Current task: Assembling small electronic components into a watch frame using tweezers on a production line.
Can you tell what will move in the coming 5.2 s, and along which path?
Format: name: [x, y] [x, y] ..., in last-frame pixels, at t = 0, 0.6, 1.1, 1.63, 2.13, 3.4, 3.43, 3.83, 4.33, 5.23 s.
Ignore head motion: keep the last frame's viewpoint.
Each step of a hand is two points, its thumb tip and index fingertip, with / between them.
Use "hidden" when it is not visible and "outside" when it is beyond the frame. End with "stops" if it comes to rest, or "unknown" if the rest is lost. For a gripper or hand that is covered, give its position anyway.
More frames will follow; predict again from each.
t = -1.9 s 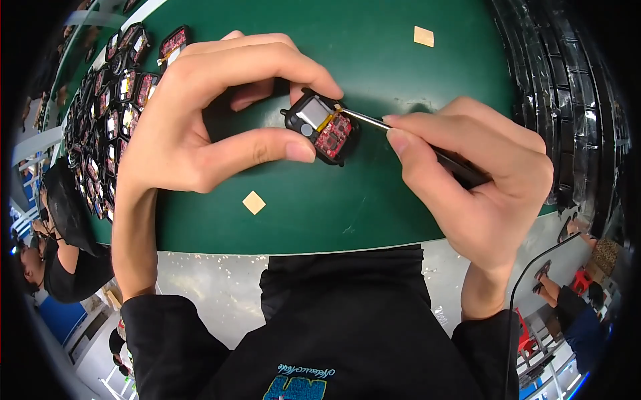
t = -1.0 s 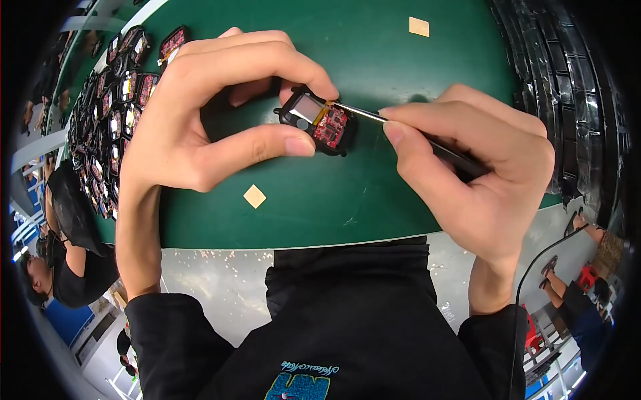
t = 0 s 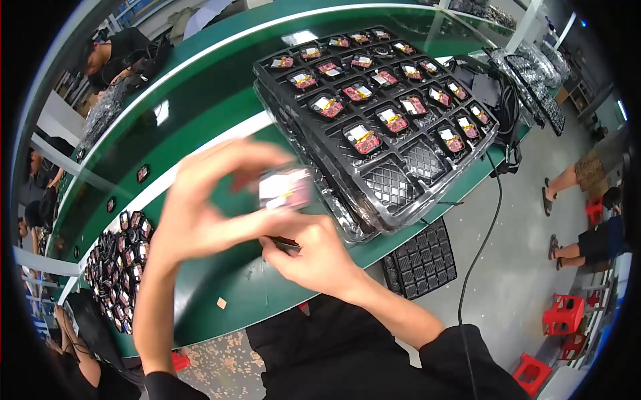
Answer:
metal tweezers: [283, 241] [271, 244] [258, 247] [264, 237] [267, 243] [262, 251] [261, 251] [265, 254] [268, 255] [269, 262]
black watch frame with red circuit board: [285, 189] [421, 157] stops
black watch frame with red circuit board: [142, 173] [142, 173] [163, 174] [203, 233] [208, 242] [229, 255] [229, 255] [227, 264] [229, 265] [231, 269]
left hand: [284, 214]/[283, 165] [205, 137]/[207, 112] [168, 183]/[170, 169] [207, 243]/[199, 216] [213, 263]/[203, 230] [239, 283]/[227, 242] [239, 283]/[228, 242] [232, 297]/[225, 250] [234, 297]/[228, 252] [234, 295]/[229, 259]
right hand: [264, 242]/[265, 236] [265, 246]/[262, 238] [255, 250]/[256, 247] [257, 237]/[257, 231] [258, 242]/[256, 235] [269, 251]/[255, 242] [269, 251]/[254, 242] [269, 256]/[257, 249] [271, 257]/[261, 249] [270, 262]/[258, 257]

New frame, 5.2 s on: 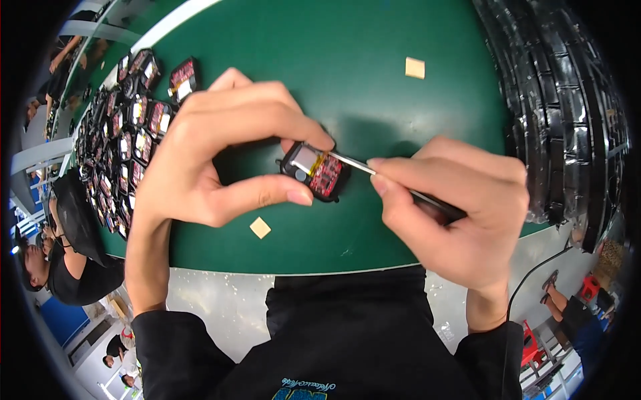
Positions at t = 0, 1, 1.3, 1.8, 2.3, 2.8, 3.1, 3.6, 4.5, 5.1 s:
metal tweezers: [396, 183] [420, 154] [416, 169] [399, 150] [403, 149] [433, 147] [426, 150] [406, 162] [396, 157] [404, 163]
black watch frame with red circuit board: [314, 170] [310, 153] [537, 125] [605, 197] stops
black watch frame with red circuit board: hidden hidden hidden hidden outside [297, 103] [303, 111] [335, 154] [329, 148] [326, 153]
left hand: [301, 218]/[308, 143] [304, 186]/[318, 121] [507, 192]/[543, 71] unknown
right hand: [392, 180]/[382, 167] [409, 151]/[417, 145] [398, 154]/[399, 142] [390, 146]/[390, 127] [390, 146]/[389, 127] [425, 139]/[427, 124] [420, 149]/[425, 130] [408, 165]/[402, 150] [400, 162]/[395, 141] [403, 166]/[396, 149]

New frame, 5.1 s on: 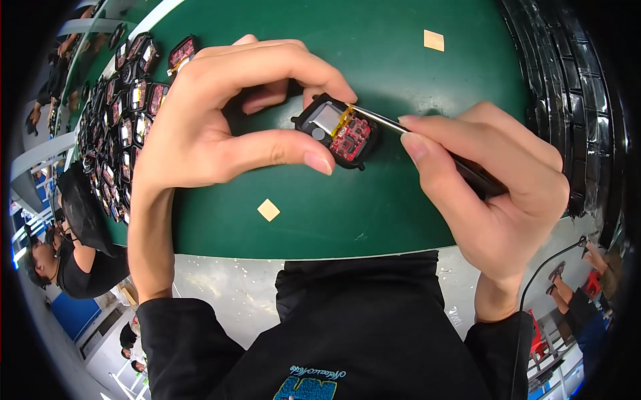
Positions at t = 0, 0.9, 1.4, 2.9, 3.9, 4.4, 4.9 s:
metal tweezers: [423, 142] [420, 148] [416, 148] [422, 199] hidden hidden hidden
black watch frame with red circuit board: [338, 131] [335, 135] [335, 137] [287, 127] [285, 86] [330, 100] [324, 100]
black plastic compartment tray: [508, 221] [508, 221] [508, 221] [508, 221] [479, 187] [533, 286] [584, 239]
left hand: [315, 201]/[328, 95] [315, 203]/[332, 101] [321, 203]/[331, 107] [295, 175]/[279, 94] [288, 112]/[285, 62] [332, 124]/[337, 42] [322, 129]/[318, 61]
right hand: [421, 145]/[414, 126] [420, 149]/[411, 134] [416, 151]/[407, 133] [423, 226]/[448, 208] [453, 220]/[447, 224] [526, 308]/[519, 309] unknown

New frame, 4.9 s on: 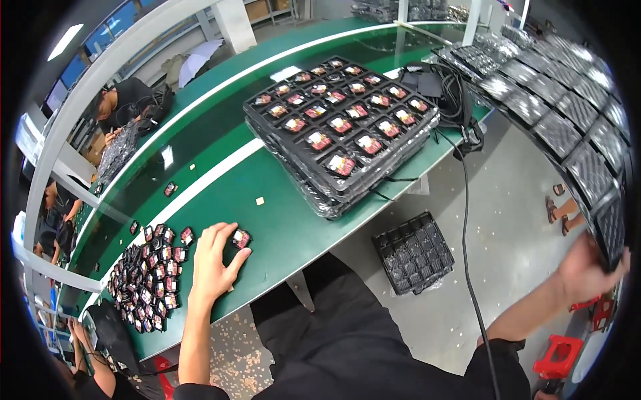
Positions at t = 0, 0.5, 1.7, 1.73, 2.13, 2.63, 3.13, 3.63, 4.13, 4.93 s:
metal tweezers: hidden hidden hidden hidden hidden [470, 125] hidden hidden hidden [263, 232]
black watch frame with red circuit board: [240, 238] [232, 226] [220, 136] [221, 136] [222, 119] [337, 107] [325, 91] [325, 91] [325, 91] hidden
black watch frame with red circuit board: [170, 189] [170, 189] [170, 189] [170, 189] [170, 189] [170, 189] [170, 189] [196, 191] [225, 193] [213, 240]
black plastic compartment tray: [460, 194] [360, 88] [404, 18] [413, 20] [335, 91] [348, 127] [337, 111] [329, 113] stops
left hand: [248, 252]/[235, 226] [240, 238]/[226, 211] [221, 150]/[208, 120] [224, 150]/[211, 119] [231, 134]/[210, 102] [346, 122]/[330, 96] [317, 139]/[302, 114] [225, 145]/[214, 128] [243, 199]/[245, 182] [244, 267]/[238, 236]

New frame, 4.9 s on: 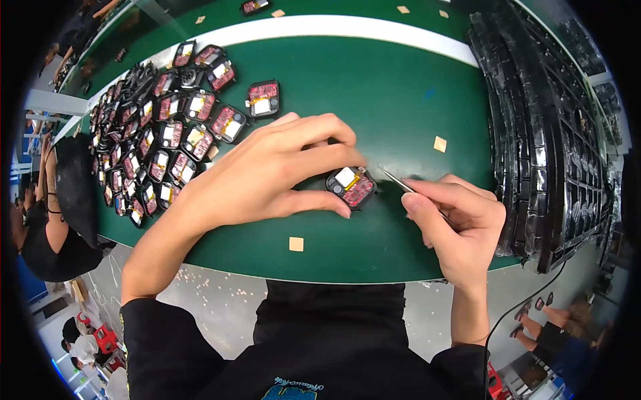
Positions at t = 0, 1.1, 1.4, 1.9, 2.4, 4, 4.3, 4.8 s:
metal tweezers: [413, 194] [395, 195] [393, 195] [402, 206] [400, 208] [414, 202] [409, 199] [399, 200]
black watch frame with red circuit board: [352, 186] [351, 184] [351, 184] [346, 192] [343, 193] [399, 102] [561, 99] [572, 99]
left hand: [334, 214]/[362, 164] [341, 226]/[352, 159] [338, 224]/[350, 160] [329, 239]/[346, 167] [328, 235]/[344, 172] [410, 151]/[428, 89] [567, 115]/[578, 96] [352, 27]/[348, 5]
right hand: [406, 197]/[405, 180] [398, 201]/[395, 182] [395, 198]/[392, 181] [398, 209]/[393, 192] [394, 209]/[389, 193] [406, 198]/[409, 182] [398, 196]/[401, 178] [394, 200]/[394, 183]

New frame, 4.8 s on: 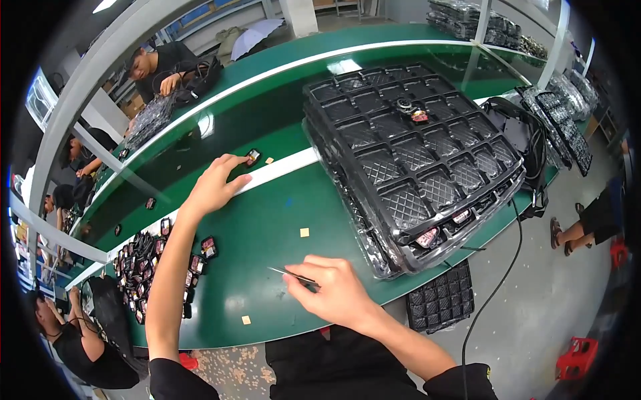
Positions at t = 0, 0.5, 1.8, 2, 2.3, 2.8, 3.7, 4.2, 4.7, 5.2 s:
metal tweezers: [296, 277] [301, 275] [307, 279] [307, 279] [300, 279] [308, 283] stops
black watch frame with red circuit board: [252, 157] [255, 159] [278, 282] [277, 280] [277, 280] [273, 286] stops
left hand: [249, 179]/[244, 162] [259, 167]/[256, 148] [274, 307]/[276, 266] [275, 306]/[273, 265] [275, 304]/[271, 265] [267, 314]/[272, 272] stops
right hand: [291, 278]/[290, 268] [292, 277]/[290, 267] [306, 281]/[296, 273] [310, 280]/[298, 270] [306, 280]/[291, 269] [308, 284]/[297, 277] stops

